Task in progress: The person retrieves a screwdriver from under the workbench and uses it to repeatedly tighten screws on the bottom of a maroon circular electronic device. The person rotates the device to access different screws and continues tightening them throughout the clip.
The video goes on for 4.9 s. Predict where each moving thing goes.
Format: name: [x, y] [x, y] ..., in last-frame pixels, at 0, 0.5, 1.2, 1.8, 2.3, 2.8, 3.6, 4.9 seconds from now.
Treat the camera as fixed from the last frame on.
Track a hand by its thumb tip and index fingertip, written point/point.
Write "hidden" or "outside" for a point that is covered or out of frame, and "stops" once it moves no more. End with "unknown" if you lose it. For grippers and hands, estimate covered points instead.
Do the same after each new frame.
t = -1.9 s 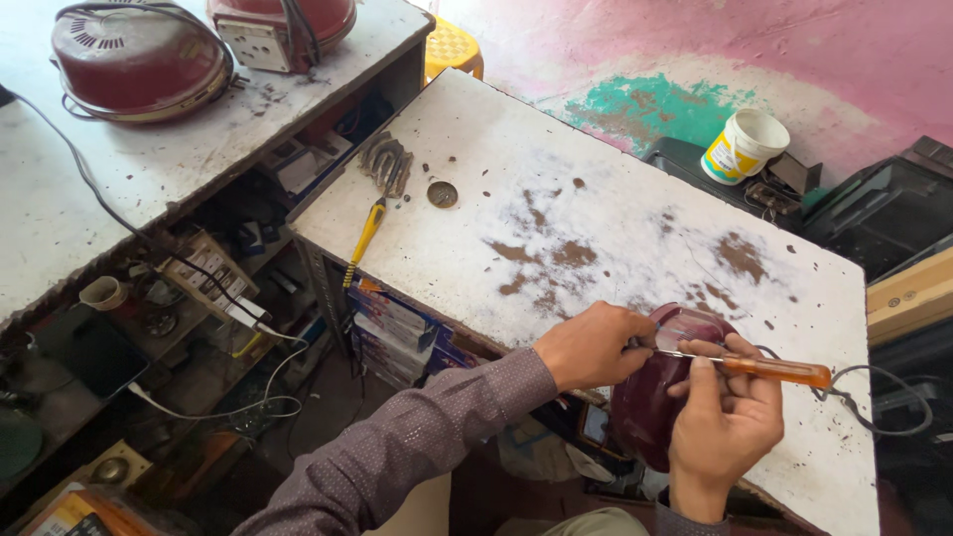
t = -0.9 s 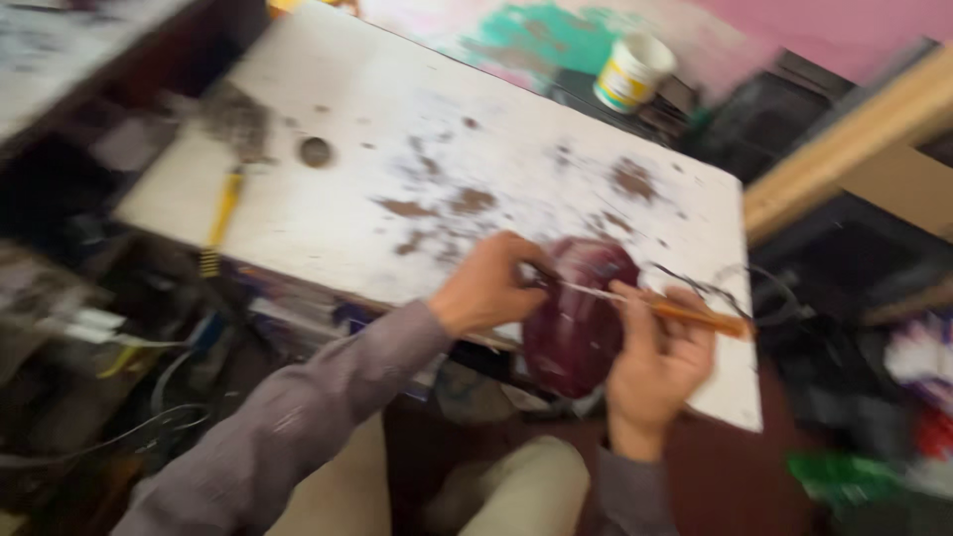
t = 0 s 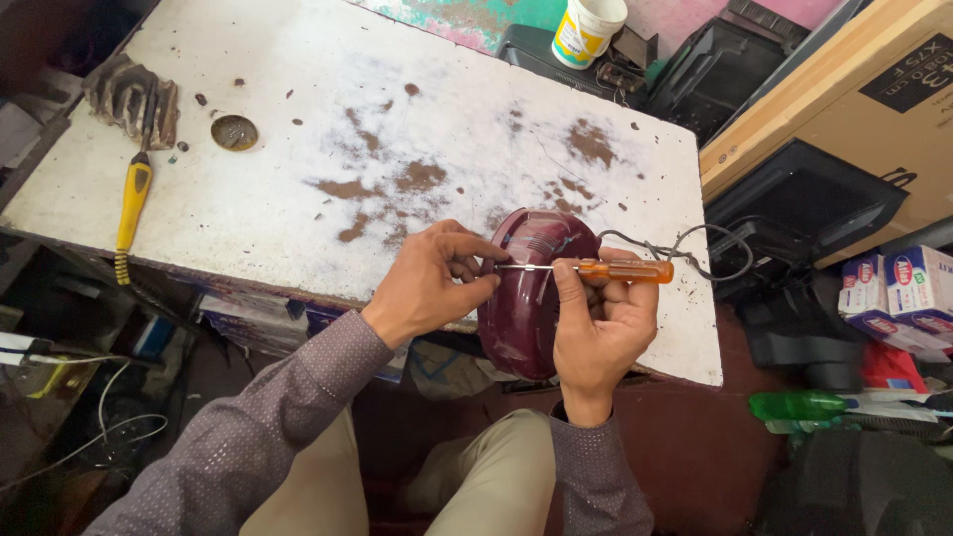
orange-handled screwdriver: [588, 270] [588, 272] [593, 260] [593, 259] [589, 254] [624, 259] [583, 305] [627, 280]
left hand: [494, 281]/[503, 258] [493, 281]/[505, 257] [502, 272]/[504, 254] [503, 275]/[504, 255] [502, 271]/[502, 255] [499, 257]/[496, 256] [497, 254]/[508, 245] [493, 275]/[477, 240]
right hand: [563, 267]/[601, 253] [562, 268]/[600, 254] [555, 254]/[604, 225] [554, 252]/[603, 222] [544, 243]/[578, 219] [591, 256]/[631, 229] [507, 335]/[586, 278] [647, 285]/[675, 251]

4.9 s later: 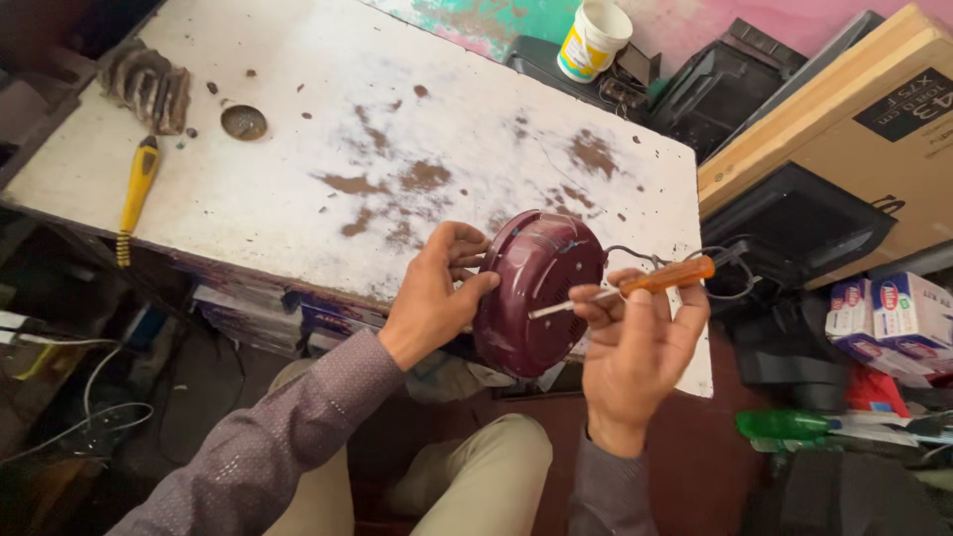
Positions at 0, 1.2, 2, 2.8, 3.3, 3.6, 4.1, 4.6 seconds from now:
orange-handled screwdriver: [625, 287] [582, 271] [584, 260] [577, 314] [524, 361] [502, 370] [498, 367] [546, 395]
left hand: [494, 277]/[479, 242] [496, 280]/[491, 248] [496, 279]/[491, 248] [504, 298]/[515, 243] [504, 323]/[508, 269] [495, 290]/[502, 274] [487, 300]/[498, 276] [490, 333]/[504, 293]
right hand: [644, 293]/[673, 261] [575, 276]/[660, 259] [612, 272]/[667, 234] [578, 314]/[634, 312] [509, 364]/[534, 383] [490, 373]/[513, 396] [487, 373]/[511, 388] [537, 397]/[572, 413]

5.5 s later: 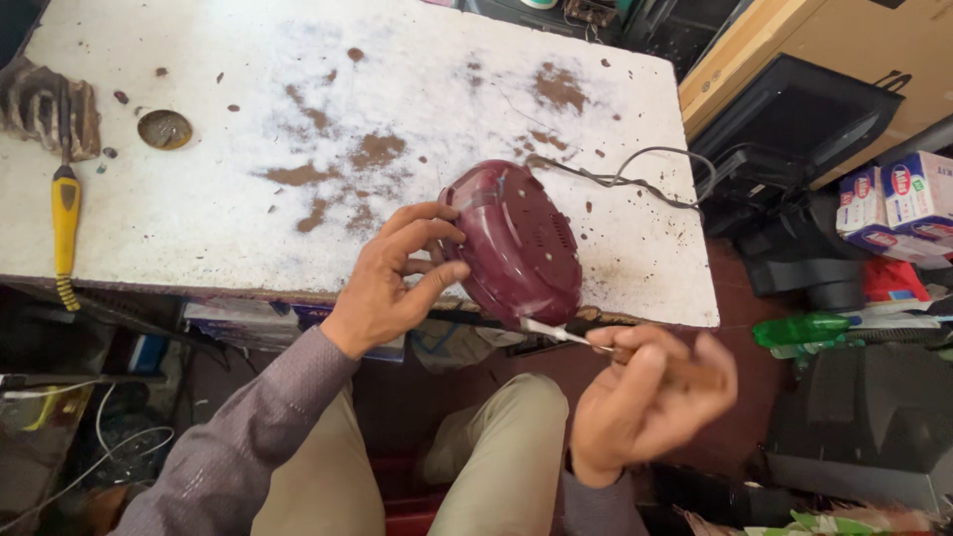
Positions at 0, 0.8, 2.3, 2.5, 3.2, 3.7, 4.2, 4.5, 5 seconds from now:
maroon round electronic device with cord: [511, 246] [554, 218] [473, 209] [473, 208] [473, 211] [464, 211] [476, 210] [480, 209] [479, 152]
orange-handled screwdriver: [625, 354] [670, 177] [536, 233] [538, 231] [538, 233] [538, 229] [588, 215] [579, 223] [590, 225]
left hand: [462, 271]/[459, 241] [497, 185]/[477, 196] [431, 251]/[430, 245] [430, 249]/[429, 243] [434, 253]/[433, 249] [325, 245]/[324, 231] [263, 221]/[266, 212] [368, 224]/[351, 220] [345, 108]/[427, 131]
right hand: [654, 357]/[693, 344] [605, 190]/[612, 157] [493, 219]/[500, 195] [493, 217]/[500, 195] [496, 214]/[500, 198] [494, 212]/[495, 192] [550, 200]/[550, 191] [553, 208]/[557, 207] [524, 235]/[564, 192]

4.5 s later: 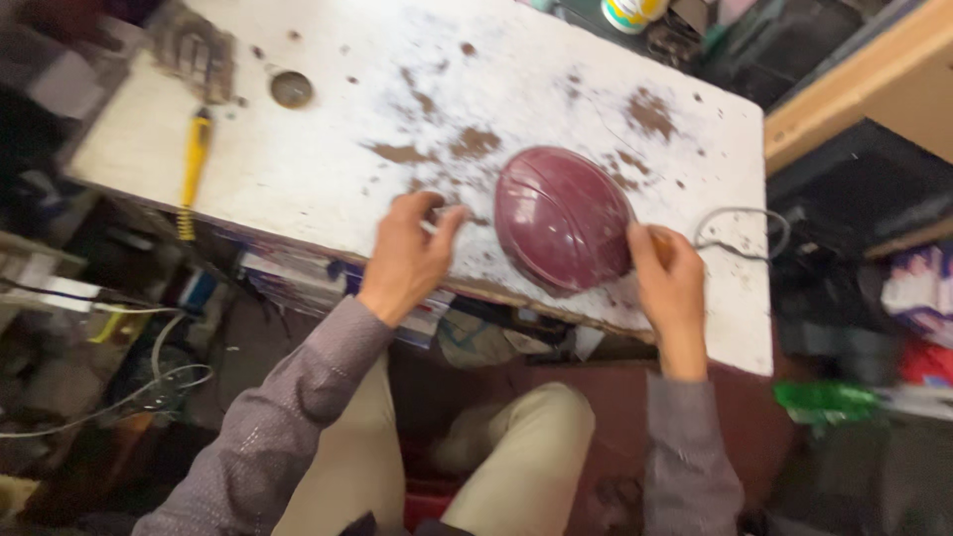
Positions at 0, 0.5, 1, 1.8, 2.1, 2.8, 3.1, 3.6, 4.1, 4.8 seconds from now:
maroon round electronic device with cord: [563, 219] [585, 165] [548, 218] [544, 228] stops
orange-handled screwdriver: [660, 250] [678, 255] [583, 320] [657, 352] [663, 310] [723, 263] [751, 267] [759, 270] [668, 232] [685, 251]
left hand: [460, 214]/[441, 207] [479, 102]/[535, 135] [483, 169]/[492, 159] [500, 200]/[498, 173] [477, 185]/[491, 159] [524, 255]/[468, 181] [540, 270]/[481, 181] [534, 264]/[483, 177] [537, 270]/[485, 180] [541, 270]/[479, 173]
right hand: [638, 231]/[639, 231] [609, 251]/[657, 218] [574, 285]/[609, 265] [641, 315]/[643, 289] [680, 291]/[687, 274] [749, 259]/[818, 248] [766, 257]/[883, 266] [788, 264]/[902, 272] [652, 229]/[720, 195] [666, 245]/[752, 237]

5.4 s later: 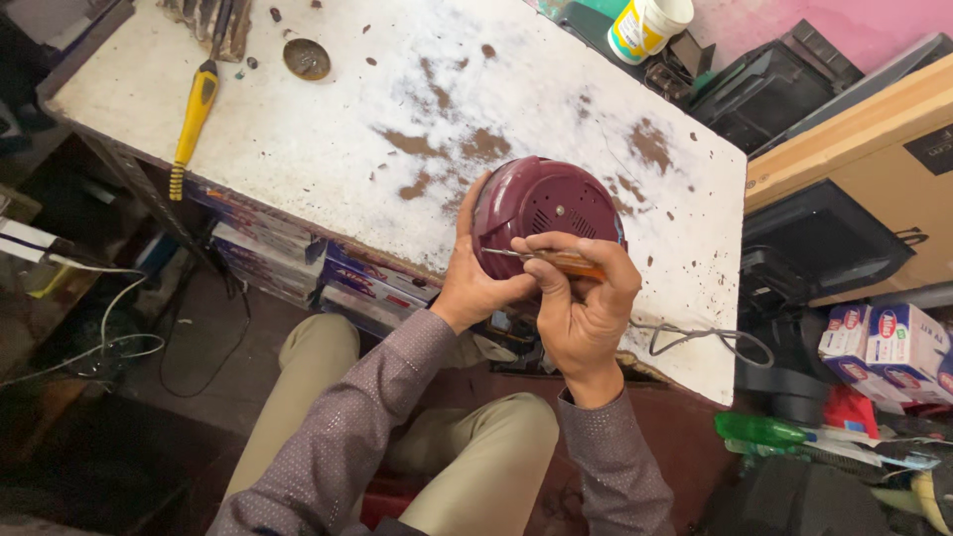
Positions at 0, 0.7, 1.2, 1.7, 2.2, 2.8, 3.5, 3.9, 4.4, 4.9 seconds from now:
maroon round electronic device with cord: [546, 231] [544, 231] [546, 232] [550, 230] [601, 245] [630, 259] [648, 268] [643, 271] [608, 254] [579, 244]
orange-handled screwdriver: [551, 259] [538, 253] [518, 257] [544, 258] [623, 299] [619, 312] [643, 317] [660, 312] [672, 306] [617, 268]
left hand: [541, 273]/[486, 170] [537, 276]/[483, 171] [535, 277]/[481, 176] [549, 269]/[486, 172] [613, 276]/[581, 171] [628, 301]/[629, 189] [637, 306]/[658, 198] [641, 309]/[655, 200] [606, 278]/[596, 172] [577, 266]/[547, 171]
right hand: [538, 261]/[582, 241] [543, 258]/[560, 224] [540, 263]/[530, 264] [540, 261]/[565, 238] [647, 318]/[631, 293] [633, 334]/[613, 314] [642, 333]/[635, 313] [672, 341]/[678, 340] [665, 312]/[718, 300] [638, 276]/[651, 255]

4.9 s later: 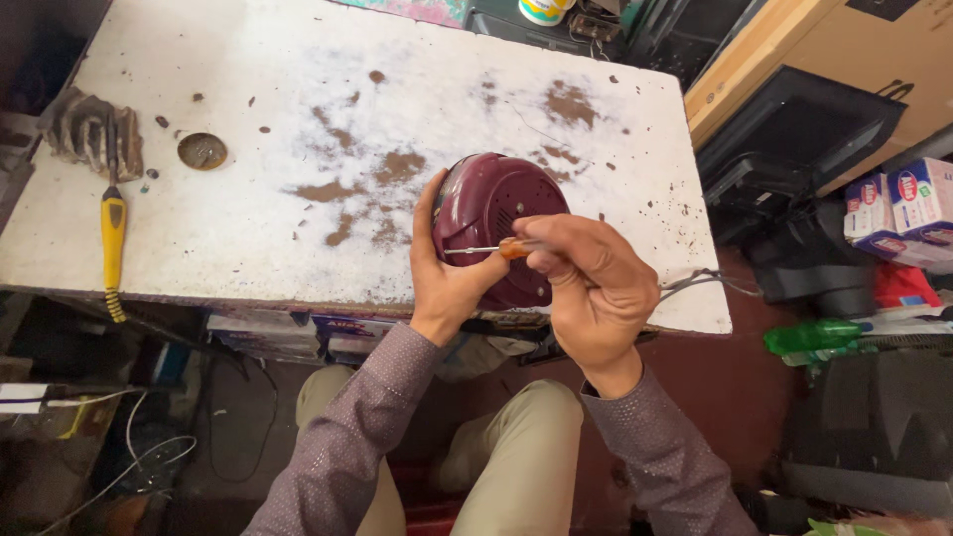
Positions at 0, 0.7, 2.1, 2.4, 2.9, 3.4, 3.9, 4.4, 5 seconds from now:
maroon round electronic device with cord: [500, 229] [490, 232] [487, 229] [487, 230] [486, 229] [482, 234] [478, 237] [482, 230] [474, 233]
orange-handled screwdriver: [511, 247] [491, 248] [510, 236] [504, 236] [500, 247] [476, 241] [470, 249] [451, 252] [572, 195]
left hand: [506, 250]/[445, 171] [494, 253]/[429, 178] [486, 279]/[420, 188] [486, 279]/[420, 189] [483, 278]/[409, 192] [479, 282]/[427, 243] [429, 276]/[425, 260] [427, 274]/[420, 259] [420, 272]/[413, 262]
right hand: [536, 247]/[536, 225] [525, 257]/[516, 225] [520, 234]/[556, 191] [515, 231]/[544, 197] [513, 233]/[528, 209] [501, 242]/[500, 192] [478, 244]/[482, 189] [443, 265]/[449, 214] [544, 204]/[557, 175]

